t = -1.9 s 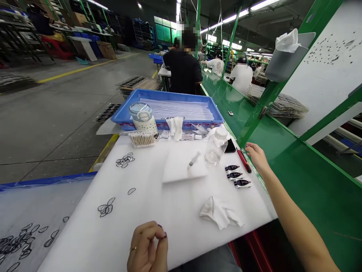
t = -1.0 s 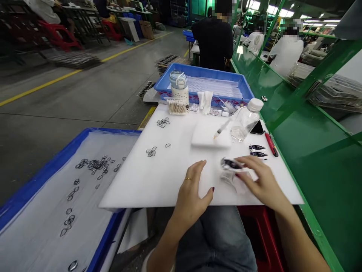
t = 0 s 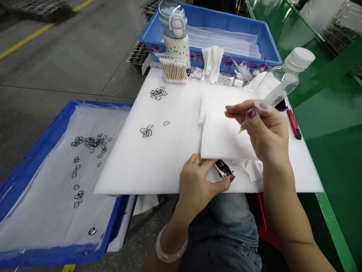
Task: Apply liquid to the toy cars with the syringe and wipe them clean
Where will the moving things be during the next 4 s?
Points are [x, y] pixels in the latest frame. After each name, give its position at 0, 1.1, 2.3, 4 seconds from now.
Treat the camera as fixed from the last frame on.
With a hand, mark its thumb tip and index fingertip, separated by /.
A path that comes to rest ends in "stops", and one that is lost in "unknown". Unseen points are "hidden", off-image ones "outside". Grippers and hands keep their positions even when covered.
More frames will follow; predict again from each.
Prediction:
clear plastic syringe: [255, 115] [276, 98] [222, 96] [255, 148]
white foam block: [227, 136] [232, 107] [224, 99] [221, 107]
left hand: [227, 173]/[222, 160] [210, 124]/[200, 106] [212, 119]/[207, 109] [223, 169]/[219, 155]
right hand: [248, 110]/[238, 108] [290, 89]/[258, 98] [213, 97]/[207, 108] [249, 151]/[264, 165]

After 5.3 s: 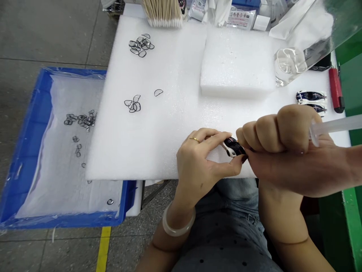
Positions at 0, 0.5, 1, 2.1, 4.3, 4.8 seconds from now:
black and white toy car: [233, 147] [234, 147] [233, 155] [228, 141] stops
clear plastic syringe: [318, 131] hidden hidden [258, 16] stops
white wiping cloth: [266, 148] [266, 148] [266, 148] [270, 193] hidden outside
clear bottle with white cap: [314, 36] [314, 36] [314, 36] [314, 36] hidden outside
left hand: [239, 153]/[233, 139] [239, 152]/[233, 141] [233, 163]/[233, 143] [350, 166]/[265, 200] [155, 120]/[177, 119] [180, 128]/[190, 133]

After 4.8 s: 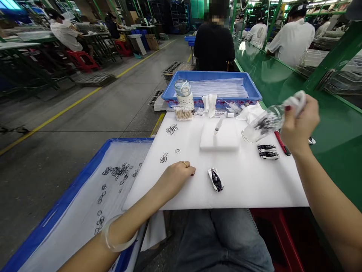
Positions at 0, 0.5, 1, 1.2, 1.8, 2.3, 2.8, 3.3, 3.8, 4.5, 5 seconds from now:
black and white toy car: [215, 180] [215, 180] [215, 180] [215, 180] [215, 180] [215, 180] [214, 178] [214, 178] [214, 179] [258, 166] [324, 205]
black and white toy car: [312, 141] [312, 141] [312, 141] [312, 141] [312, 141] [312, 141] [312, 141] [312, 141] [312, 141] [312, 141] [335, 174]
white wiping cloth: [295, 104] [290, 128] [231, 182] [213, 185] [243, 175] [239, 180] [226, 181] [226, 182] [235, 178] [239, 164] [239, 164]
clear bottle with white cap: [269, 122] [256, 119] stops
left hand: [186, 172]/[192, 175] [202, 179]/[203, 177] [210, 183]/[212, 181] [210, 182]/[211, 179] [209, 184]/[211, 182] [215, 184]/[216, 180] [214, 184]/[213, 177] [212, 184]/[213, 177] [214, 188]/[217, 172] [205, 181]/[205, 170] [210, 183]/[210, 177]
right hand: [285, 109]/[292, 101] [297, 117]/[294, 125] [229, 181]/[225, 181] [217, 187]/[213, 184] [245, 170]/[240, 173] [245, 171]/[246, 180] [223, 180]/[220, 180] [222, 181]/[221, 182] [227, 189]/[220, 184] [260, 177]/[265, 163] [342, 167]/[349, 171]

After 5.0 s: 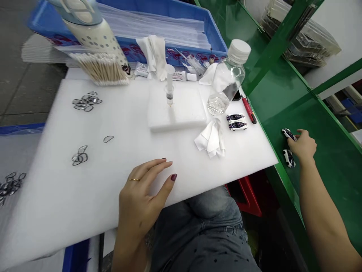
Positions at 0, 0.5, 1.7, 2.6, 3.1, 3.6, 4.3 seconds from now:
black and white toy car: [288, 134] [182, 168] [190, 160] [191, 160] [191, 161] [189, 165] [186, 165]
clear plastic syringe: [170, 85] [170, 85] [215, 132] [218, 133] [198, 105] [182, 84] [185, 84]
white wiping cloth: [210, 138] [210, 138] [210, 138] [210, 138] [210, 138] [210, 138] [225, 141]
left hand: [173, 173]/[173, 165] [181, 187]/[176, 160] [196, 162]/[191, 154] [197, 162]/[191, 153] [197, 162]/[191, 153] [193, 173]/[191, 157] [74, 151]/[85, 145]
right hand: [294, 128]/[297, 131] [187, 126]/[178, 122] [217, 103]/[217, 144] [204, 129]/[220, 145] unknown

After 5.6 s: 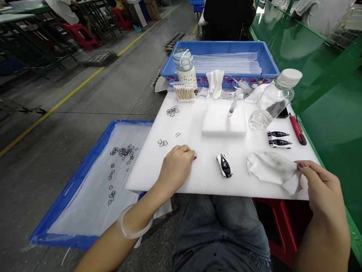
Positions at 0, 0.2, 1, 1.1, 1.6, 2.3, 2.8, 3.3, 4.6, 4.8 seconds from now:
white wiping cloth: [274, 170] [276, 171] [247, 178] [252, 170] [207, 176] [234, 164] [232, 167] [231, 166] [229, 164] [227, 172]
small black-rimmed window piece: hidden hidden [211, 172] [208, 174] [201, 177] [211, 178] hidden hidden hidden hidden
left hand: [192, 155]/[194, 159] [193, 155]/[194, 160] [210, 170]/[215, 167] [207, 171]/[213, 168] [205, 176]/[207, 172] [208, 179]/[209, 172] [223, 173]/[224, 168] [218, 169]/[219, 161] [225, 172]/[223, 157] [223, 174]/[224, 157]
right hand: [295, 165]/[292, 169] [298, 165]/[296, 174] [235, 170]/[234, 174] [244, 166]/[241, 172] [212, 183]/[205, 179] [237, 166]/[233, 167] [229, 166]/[226, 165] [227, 167]/[226, 167] [234, 170]/[230, 164] [228, 177]/[223, 171]

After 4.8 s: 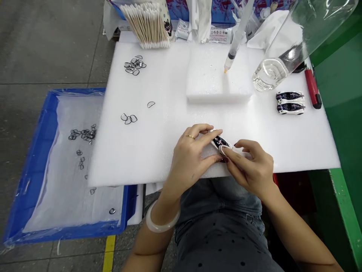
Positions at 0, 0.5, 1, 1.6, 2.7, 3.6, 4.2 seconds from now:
black and white toy car: [221, 144] [222, 146] [223, 143] hidden outside outside hidden
clear plastic syringe: [238, 39] [238, 39] [238, 39] [238, 39] [251, 29] [284, 115] [289, 115]
white wiping cloth: [227, 152] [278, 121] stops
left hand: [221, 153]/[222, 132] [234, 165]/[222, 132] [224, 154]/[214, 127] [217, 143]/[212, 130] [226, 160]/[224, 137] [232, 148]/[225, 132] [232, 149]/[225, 132]
right hand: [229, 157]/[221, 150] [244, 144]/[237, 134] [216, 152]/[216, 136] [344, 111]/[357, 98] [225, 36]/[224, 61] [348, 77]/[278, 132] [357, 76]/[280, 132]

